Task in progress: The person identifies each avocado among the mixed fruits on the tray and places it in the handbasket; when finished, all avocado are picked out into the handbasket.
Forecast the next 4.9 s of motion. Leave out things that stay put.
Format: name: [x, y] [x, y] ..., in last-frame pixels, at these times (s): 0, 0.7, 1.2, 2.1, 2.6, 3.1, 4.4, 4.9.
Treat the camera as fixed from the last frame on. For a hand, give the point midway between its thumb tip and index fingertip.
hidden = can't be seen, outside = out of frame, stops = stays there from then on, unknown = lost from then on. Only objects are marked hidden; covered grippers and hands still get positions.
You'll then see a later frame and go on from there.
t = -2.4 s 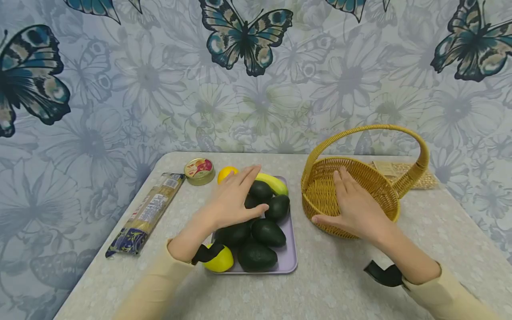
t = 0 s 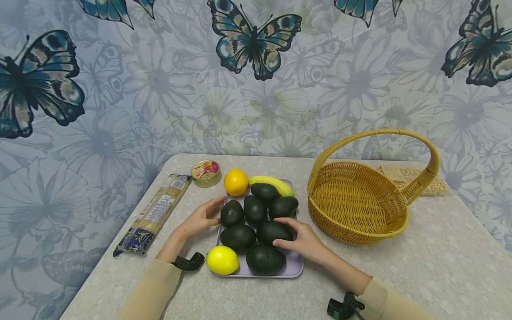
dark green avocado: [275, 234] [284, 213] [318, 200] [340, 208] [340, 212] stops
right hand: [267, 230] [278, 210] [314, 198] [334, 204] [331, 209] [333, 214] [346, 191] [304, 215]

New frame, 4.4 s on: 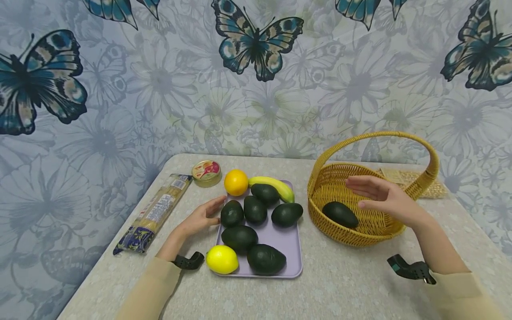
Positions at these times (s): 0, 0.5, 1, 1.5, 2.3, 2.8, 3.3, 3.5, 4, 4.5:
dark green avocado: [266, 260] [266, 260] [266, 260] [266, 260] [266, 259] [266, 258] [273, 238] [278, 227] [316, 211] [347, 199]
right hand: [347, 192] [304, 215] [264, 241] [259, 248] [257, 256] [257, 253] [264, 235] [270, 223] [307, 208] [340, 195]

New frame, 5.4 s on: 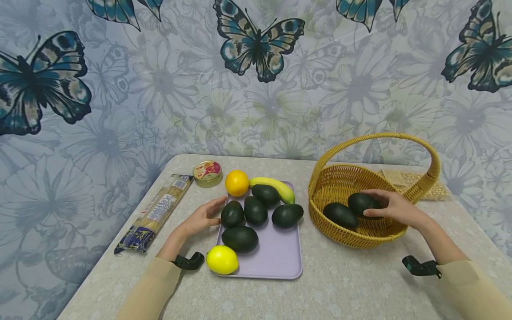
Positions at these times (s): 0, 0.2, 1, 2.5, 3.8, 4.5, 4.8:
dark green avocado: [365, 205] [362, 210] [362, 224] [369, 223] stops
right hand: [356, 202] [353, 207] [351, 219] [352, 209] [276, 199] [273, 203] [272, 207]

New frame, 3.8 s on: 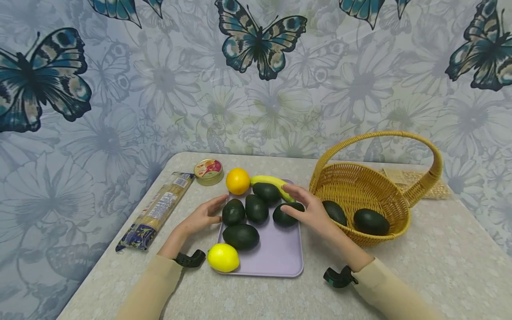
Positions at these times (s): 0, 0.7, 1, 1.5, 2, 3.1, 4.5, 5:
dark green avocado: [288, 214] [287, 215] [287, 215] [287, 219] [286, 222] [288, 215] [370, 185] [364, 192]
right hand: [277, 198] [274, 201] [273, 205] [273, 214] [273, 218] [274, 213] [360, 179] [353, 188]

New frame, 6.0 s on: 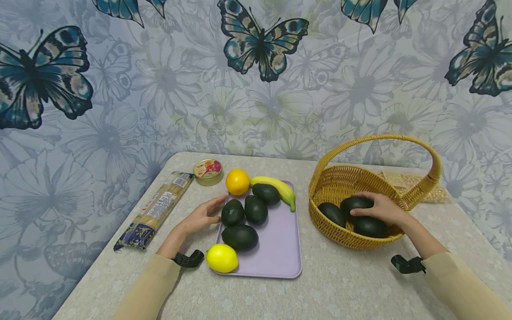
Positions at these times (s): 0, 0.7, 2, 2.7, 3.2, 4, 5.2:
dark green avocado: [240, 237] [240, 237] [240, 237] [240, 237] [240, 237] [240, 236] [240, 222]
right hand: [346, 203] [348, 201] [347, 188] [287, 205] [245, 221] [237, 233] [237, 221]

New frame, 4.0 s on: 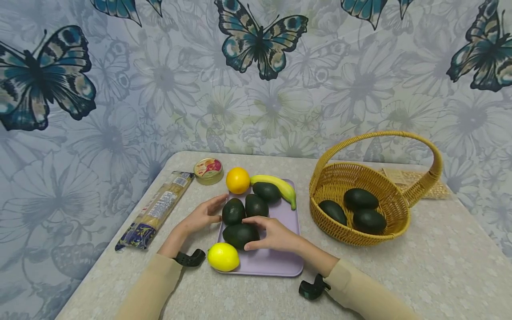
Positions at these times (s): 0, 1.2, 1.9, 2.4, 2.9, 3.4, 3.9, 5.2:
dark green avocado: [241, 236] [240, 222] [268, 195] [327, 195] [361, 200] [356, 199] [352, 198] [348, 204]
right hand: [238, 233] [237, 221] [266, 193] [325, 194] [358, 198] [350, 197] [345, 197] [341, 202]

